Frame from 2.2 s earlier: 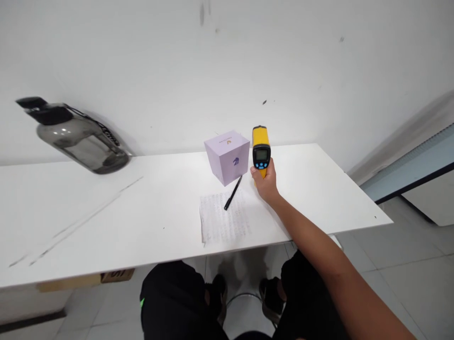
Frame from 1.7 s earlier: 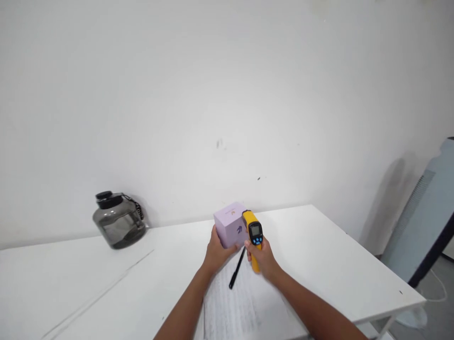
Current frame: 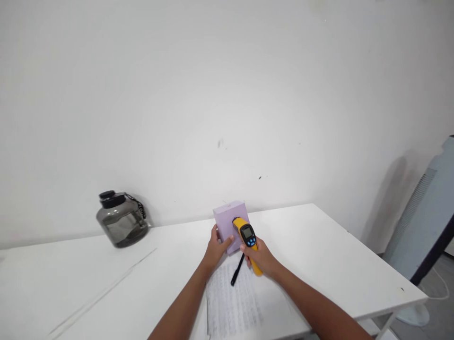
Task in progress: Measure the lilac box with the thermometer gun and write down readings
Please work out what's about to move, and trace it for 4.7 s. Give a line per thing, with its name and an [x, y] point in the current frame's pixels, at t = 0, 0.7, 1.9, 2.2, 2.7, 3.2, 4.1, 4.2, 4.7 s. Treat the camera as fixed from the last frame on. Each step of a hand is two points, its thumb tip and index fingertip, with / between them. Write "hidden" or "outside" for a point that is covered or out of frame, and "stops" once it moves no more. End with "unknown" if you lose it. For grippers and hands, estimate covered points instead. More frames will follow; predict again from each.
lilac box: [229, 225] [230, 223] [233, 223] [234, 223] [234, 224] [236, 222] stops
yellow thermometer gun: [248, 238] [251, 228] [272, 222] [270, 221] [274, 229] stops
right hand: [235, 244]/[243, 245] [241, 238]/[248, 236] [271, 232]/[275, 224] [267, 230]/[265, 227] [251, 260]/[244, 261] [252, 253]/[260, 263] [252, 261]/[259, 273] stops

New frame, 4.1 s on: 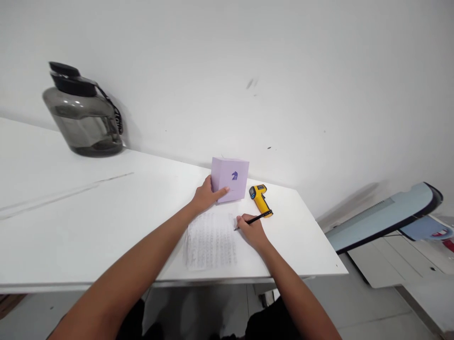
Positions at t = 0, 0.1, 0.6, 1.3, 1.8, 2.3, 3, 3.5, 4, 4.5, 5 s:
yellow thermometer gun: [260, 199] [260, 199] [260, 199] [260, 199] [260, 199] [260, 199] [257, 193] [258, 197] [259, 195] [247, 202] [247, 202]
black pen: [255, 219] [255, 220] [255, 220] [255, 218] [256, 218] [264, 231] [245, 223] stops
left hand: [230, 188]/[218, 179] [230, 188]/[218, 179] [231, 190]/[219, 179] [231, 190]/[219, 179] [230, 190]/[218, 179] [224, 186]/[213, 178] [226, 190]/[205, 170] [225, 188]/[203, 168] [229, 192]/[210, 175] stops
right hand: [235, 218]/[238, 229] [236, 218]/[238, 229] [237, 217]/[239, 229] [237, 216]/[239, 228] [237, 217]/[241, 228] [240, 212]/[237, 210] [249, 199]/[259, 193] [259, 191]/[261, 189] [243, 205]/[248, 202] [230, 214]/[235, 214] [230, 215]/[234, 213]

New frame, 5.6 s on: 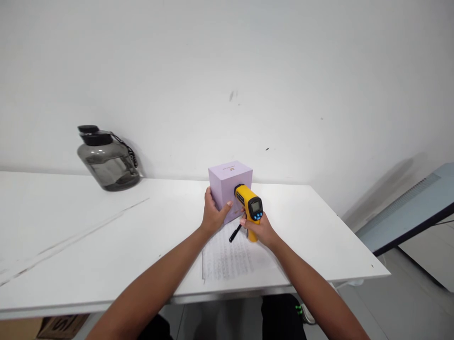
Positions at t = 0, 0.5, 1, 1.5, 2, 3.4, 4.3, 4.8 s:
yellow thermometer gun: [250, 207] [252, 201] [251, 202] [251, 203] [264, 198] [262, 200] [266, 205] [266, 205]
black pen: [235, 232] [235, 232] [235, 232] [235, 232] [235, 232] [235, 232] [250, 200] [261, 223]
right hand: [235, 221]/[240, 216] [241, 212]/[248, 208] [241, 212]/[248, 206] [241, 212]/[247, 207] [257, 207]/[264, 199] [261, 209]/[259, 198] [253, 211]/[250, 211] [249, 211]/[262, 218]

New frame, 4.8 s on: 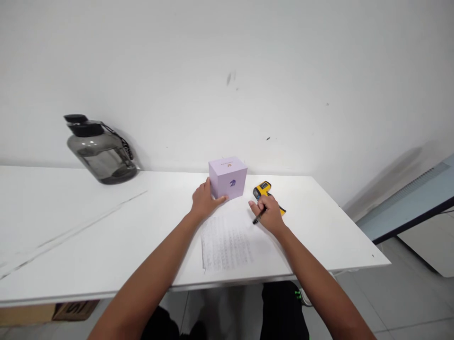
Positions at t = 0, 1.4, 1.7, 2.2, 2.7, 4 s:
black pen: [260, 215] [263, 222] [263, 222] [262, 221] [263, 221] [245, 232]
left hand: [226, 196]/[211, 180] [232, 201]/[210, 185] [232, 201]/[211, 185] [233, 201]/[211, 185] [233, 202]/[210, 186] [229, 191]/[205, 172]
right hand: [248, 202]/[261, 209] [242, 222]/[251, 232] [243, 223]/[253, 232] [243, 223]/[253, 232] [244, 221]/[254, 230] [239, 216]/[239, 217]

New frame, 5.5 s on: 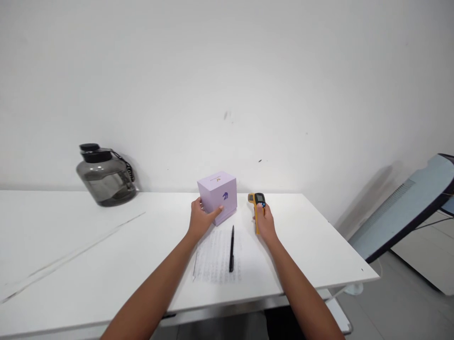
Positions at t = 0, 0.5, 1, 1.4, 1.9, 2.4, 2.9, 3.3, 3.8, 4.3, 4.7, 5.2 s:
yellow thermometer gun: [257, 206] [244, 210] [242, 209] [242, 209] [246, 208] [247, 209] [246, 209] [245, 210] [251, 214] [253, 210] [251, 214] [251, 214]
black pen: [232, 248] [232, 248] [232, 248] [232, 248] [232, 248] [232, 248] [232, 248] [232, 248] [232, 248] [232, 248] [232, 248] [213, 242]
right hand: [257, 201]/[254, 202] [236, 218]/[242, 207] [235, 219]/[242, 208] [235, 219]/[242, 206] [237, 217]/[248, 202] [239, 216]/[246, 203] [240, 215]/[247, 204] [239, 216]/[247, 204] [245, 217]/[253, 203] [253, 220]/[250, 210] [247, 222]/[240, 216] [229, 235]/[227, 239]

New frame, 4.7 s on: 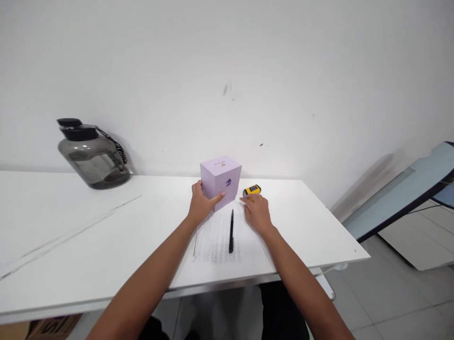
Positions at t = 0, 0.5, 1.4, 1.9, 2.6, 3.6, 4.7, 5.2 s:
black pen: [231, 231] [212, 225] [228, 207] [233, 210] [261, 233] [257, 226] stops
right hand: [246, 207]/[238, 201] [228, 218]/[225, 222] [244, 209]/[232, 206] [246, 210]/[240, 208] [234, 228]/[241, 234] [236, 227]/[246, 236] stops

